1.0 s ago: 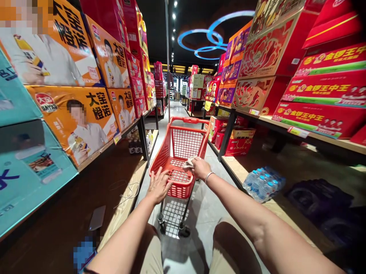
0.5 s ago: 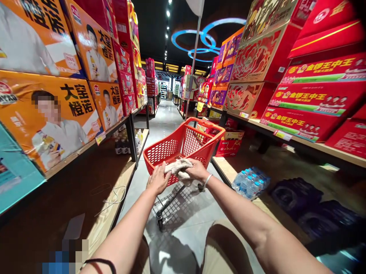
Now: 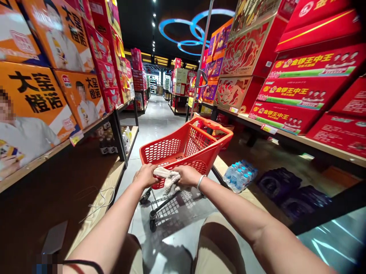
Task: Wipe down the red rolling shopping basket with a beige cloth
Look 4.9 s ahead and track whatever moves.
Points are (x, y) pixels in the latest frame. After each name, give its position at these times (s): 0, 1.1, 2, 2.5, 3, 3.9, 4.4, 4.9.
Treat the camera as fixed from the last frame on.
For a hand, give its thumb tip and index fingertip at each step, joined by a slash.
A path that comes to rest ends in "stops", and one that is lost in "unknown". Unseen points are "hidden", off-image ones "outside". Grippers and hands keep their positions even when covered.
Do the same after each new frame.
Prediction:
red rolling shopping basket: (186, 152) (185, 160) (174, 164) (155, 171) (158, 165) (149, 171) (143, 175) (147, 170)
beige cloth: (168, 178) (219, 157) (218, 162) (201, 163) (181, 165) (177, 176) (171, 162) hidden
left hand: (159, 178)/(159, 169) (182, 172)/(178, 157) (141, 148)/(138, 145) (186, 186)/(179, 172) (174, 184)/(161, 182) (138, 179)/(138, 185) (133, 181)/(135, 185) (131, 179)/(132, 186)
right hand: (175, 182)/(171, 176) (227, 166)/(224, 160) (214, 162)/(216, 153) unknown

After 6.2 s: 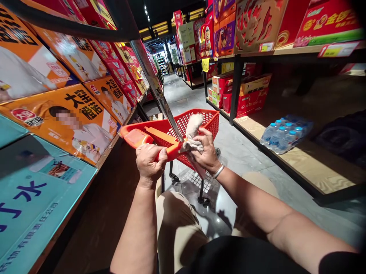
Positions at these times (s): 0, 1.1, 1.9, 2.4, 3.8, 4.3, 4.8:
red rolling shopping basket: (180, 139) (182, 138) (178, 138) (174, 143) (181, 142) stops
beige cloth: (193, 133) (188, 132) (174, 134) (178, 140) (190, 141) (227, 126) (199, 140)
left hand: (165, 149)/(167, 153) (153, 151)/(155, 153) (171, 143)/(172, 144) (171, 144)/(173, 145) (181, 146)/(181, 144) (185, 148)/(181, 143) (178, 142)/(175, 141)
right hand: (191, 149)/(192, 142) (191, 127)/(190, 131) (172, 127)/(177, 126) (181, 147)/(171, 139) (189, 147)/(186, 139) (225, 133)/(222, 127) (200, 145)/(196, 138)

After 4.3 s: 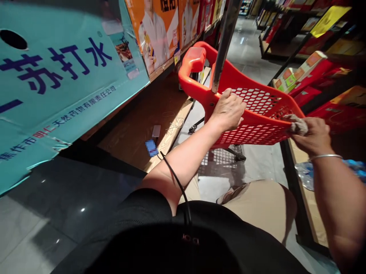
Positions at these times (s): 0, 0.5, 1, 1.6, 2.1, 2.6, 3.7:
red rolling shopping basket: (243, 108) (241, 108) (235, 105) (233, 104) (234, 103) (234, 104) (240, 106)
beige cloth: (297, 126) (257, 119) (298, 130) (232, 125) (237, 112) (217, 122) (215, 136)
left hand: (243, 117)/(239, 109) (236, 105)/(231, 103) (236, 104)/(229, 106) (227, 102)/(233, 94) (224, 105)/(231, 103) (215, 100)/(218, 95) (220, 106)/(221, 96)
right hand: (285, 131)/(290, 123) (253, 124)/(254, 115) (288, 134)/(293, 127) (232, 136)/(225, 133) (234, 122)/(230, 110) (213, 127)/(214, 116) (217, 142)/(213, 139)

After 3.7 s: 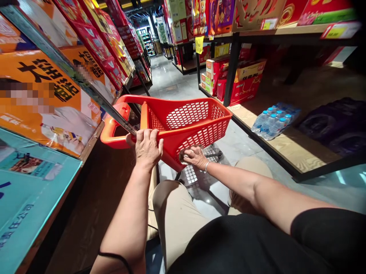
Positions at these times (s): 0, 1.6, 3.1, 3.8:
red rolling shopping basket: (177, 129) (176, 130) (174, 125) (177, 120)
beige cloth: (183, 156) (198, 154) (211, 122) (210, 135)
left hand: (162, 139)/(158, 131) (165, 143)/(159, 133) (171, 136)/(164, 122) (188, 138)/(186, 128)
right hand: (188, 159)/(183, 159) (194, 151)/(194, 147) (217, 126)/(211, 120) (217, 139)/(205, 132)

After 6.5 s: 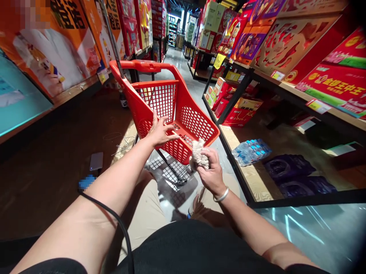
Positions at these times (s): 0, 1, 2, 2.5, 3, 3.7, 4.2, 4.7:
beige cloth: (198, 155) hidden (206, 141) (207, 141) (208, 142) (200, 141) (179, 144) (186, 133)
left hand: (177, 137)/(173, 132) (177, 132)/(175, 131) (171, 130)/(170, 129) (190, 153)/(186, 157) (187, 153)/(184, 157) (181, 148)/(178, 152) (173, 146)/(172, 146) (172, 151)/(173, 145)

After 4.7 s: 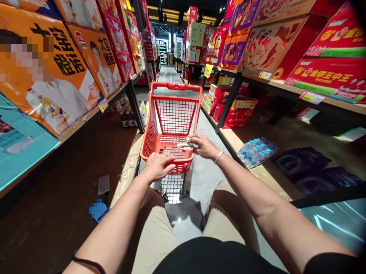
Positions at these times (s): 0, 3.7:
red rolling shopping basket: (172, 133) (173, 141)
beige cloth: (186, 145) (199, 127)
left hand: (174, 164)/(175, 159) (181, 174)/(177, 176)
right hand: (194, 150)/(187, 146) (197, 136)/(197, 127)

